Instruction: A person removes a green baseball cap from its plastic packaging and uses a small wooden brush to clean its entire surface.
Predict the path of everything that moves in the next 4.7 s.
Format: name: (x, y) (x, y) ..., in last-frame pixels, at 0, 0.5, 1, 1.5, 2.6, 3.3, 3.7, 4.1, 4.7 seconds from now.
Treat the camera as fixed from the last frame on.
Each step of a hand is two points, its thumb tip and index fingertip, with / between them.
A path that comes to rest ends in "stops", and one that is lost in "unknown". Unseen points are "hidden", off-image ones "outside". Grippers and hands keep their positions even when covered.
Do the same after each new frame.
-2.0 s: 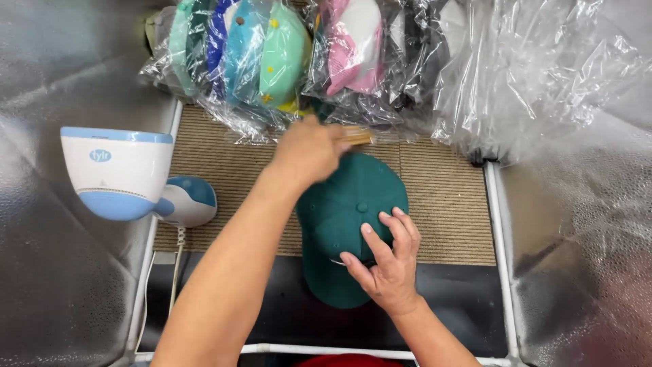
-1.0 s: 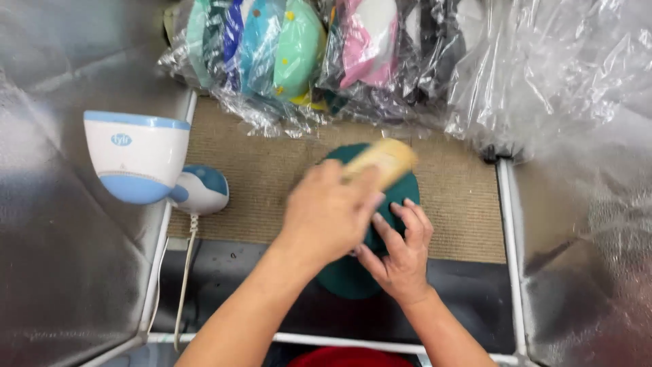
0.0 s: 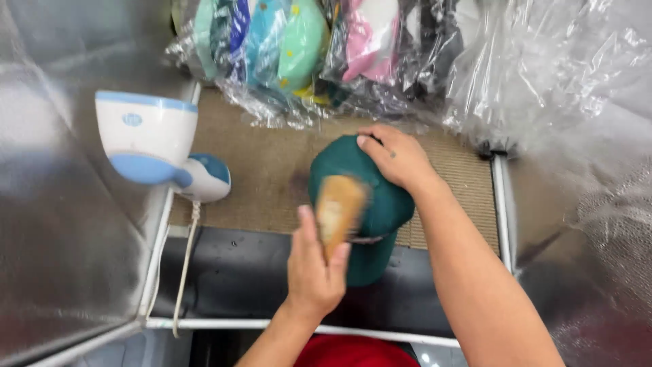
small wooden brush: (338, 212) (314, 198) (321, 223) (340, 256) (321, 213) (314, 177) (299, 198) (310, 169) (353, 158)
left hand: (335, 242)/(299, 205) (335, 225)/(302, 202) (327, 245)/(302, 221) (311, 246)/(325, 238) (328, 233)/(293, 203) (324, 199)/(302, 173) (305, 205)/(291, 196) (318, 197)/(298, 167) (353, 182)/(342, 154)
right hand: (363, 140)/(361, 135) (364, 141)/(362, 136) (366, 140)/(364, 135) (363, 140)/(361, 137) (367, 140)/(365, 137) (370, 135)/(365, 137) (377, 135)/(373, 138) (381, 136)/(387, 137) (393, 135)/(395, 140)

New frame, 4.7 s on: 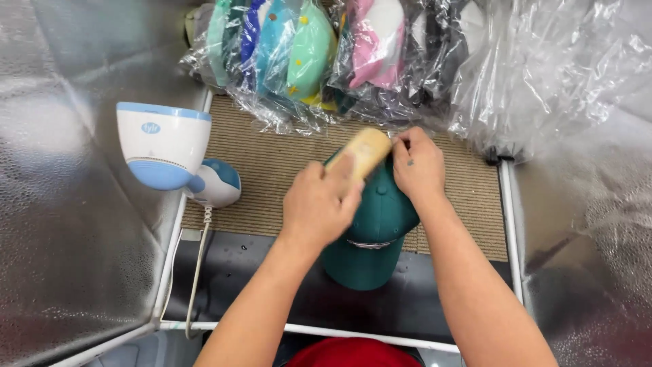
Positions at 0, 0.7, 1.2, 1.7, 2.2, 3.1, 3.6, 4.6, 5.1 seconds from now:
small wooden brush: (357, 160) (298, 187) (335, 166) (357, 123) (364, 118) (382, 139) (430, 163) (440, 174) (428, 200)
left hand: (357, 183)/(346, 156) (305, 200)/(291, 189) (336, 194)/(320, 168) (354, 140)/(346, 133) (360, 133)/(356, 121) (379, 214)/(348, 178) (363, 168)/(350, 164) (350, 146)/(343, 138) (344, 144)/(339, 143)
right hand: (396, 136)/(398, 141) (401, 138)/(400, 137) (392, 164)/(399, 177) (371, 220)/(384, 205) (386, 210)/(404, 191) (390, 160)/(394, 148) (428, 172)/(432, 164) (437, 188)/(446, 179) (424, 173)/(421, 175)

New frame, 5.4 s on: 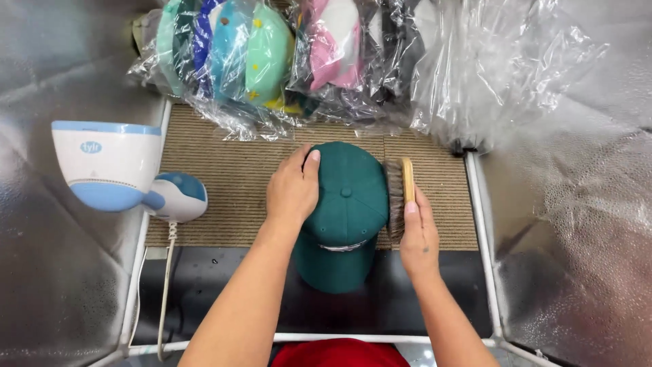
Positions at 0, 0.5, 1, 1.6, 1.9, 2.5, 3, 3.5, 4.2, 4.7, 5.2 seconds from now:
small wooden brush: (402, 195) (407, 228) (391, 150) (375, 161) (403, 184) (404, 202) (391, 222) (359, 274) (357, 288) (409, 229) (369, 266)
right hand: (408, 206)/(407, 188) (411, 233)/(413, 220) (384, 176)/(389, 155) (381, 159)/(378, 158) (416, 188)/(415, 175) (394, 239)/(409, 211) (383, 255)/(401, 224) (376, 280)/(383, 253) (382, 274)/(376, 265) (410, 246)/(412, 233) (390, 256)/(387, 248)

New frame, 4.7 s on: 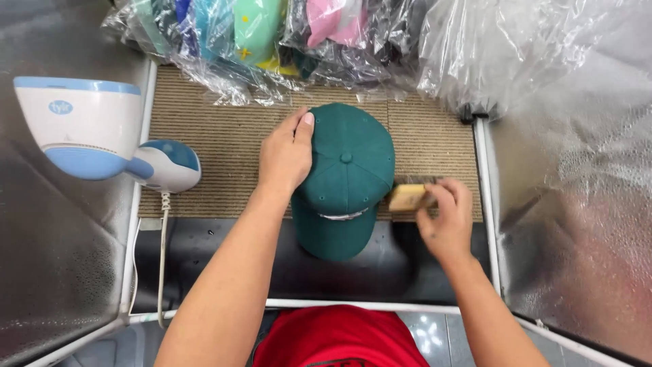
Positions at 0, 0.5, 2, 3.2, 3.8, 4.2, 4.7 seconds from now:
small wooden brush: (413, 197) (370, 234) (368, 152) (299, 103) (324, 97) (321, 108) (330, 91)
left hand: (309, 114)/(307, 110) (310, 115)/(307, 111) (308, 113)/(305, 111) (308, 118)/(293, 101) (331, 112)/(313, 93) (334, 105)/(310, 109) (340, 116)/(329, 95)
right hand: (413, 213)/(415, 200) (392, 224)/(389, 215) (379, 175)/(389, 140) (364, 164)/(397, 132) (367, 174)/(401, 139) stops

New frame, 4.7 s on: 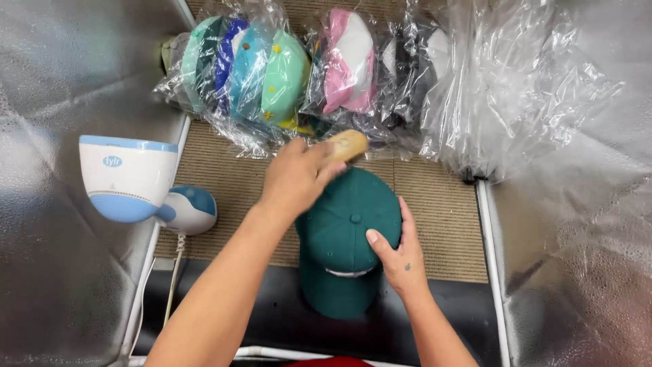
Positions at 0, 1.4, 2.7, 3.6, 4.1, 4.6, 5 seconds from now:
small wooden brush: (338, 152) (313, 185) (342, 221) (296, 171) (370, 175) (378, 166) (373, 169)
left hand: (346, 174)/(337, 155) (308, 203)/(289, 186) (336, 240)/(321, 210) (314, 198)/(298, 174) (364, 189)/(366, 170) (382, 178)/(377, 174) (361, 178)/(360, 160)
right hand: (370, 229)/(401, 197) (357, 237)/(364, 217) (360, 236)/(370, 221) (349, 239)/(368, 218) (352, 241)/(370, 219) stops

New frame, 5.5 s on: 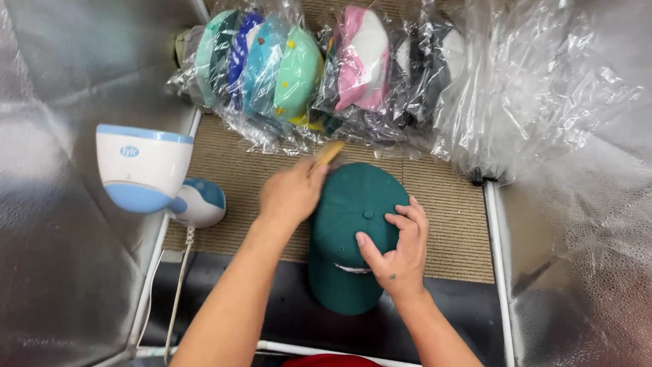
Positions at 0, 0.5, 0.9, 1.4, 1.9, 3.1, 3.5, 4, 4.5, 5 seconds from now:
small wooden brush: (323, 160) (291, 226) (297, 211) (341, 278) (292, 234) (370, 267) (360, 256) (294, 228) (309, 211) (346, 192)
left hand: (327, 167)/(315, 161) (302, 243)/(278, 216) (312, 237)/(286, 214) (316, 265)/(317, 255) (283, 230)/(287, 225) (354, 286)/(338, 237) (353, 280)/(330, 239) (306, 239)/(281, 227) (318, 230)/(292, 202) (338, 216)/(327, 180)
right hand: (360, 233)/(389, 216) (352, 165)/(355, 158) (349, 162)/(351, 157) (348, 164)/(352, 157) (348, 166)/(351, 159) (348, 168)/(351, 161) (347, 165)/(352, 159) (348, 163)/(352, 157) (350, 160)/(351, 158) (368, 157)/(365, 159)

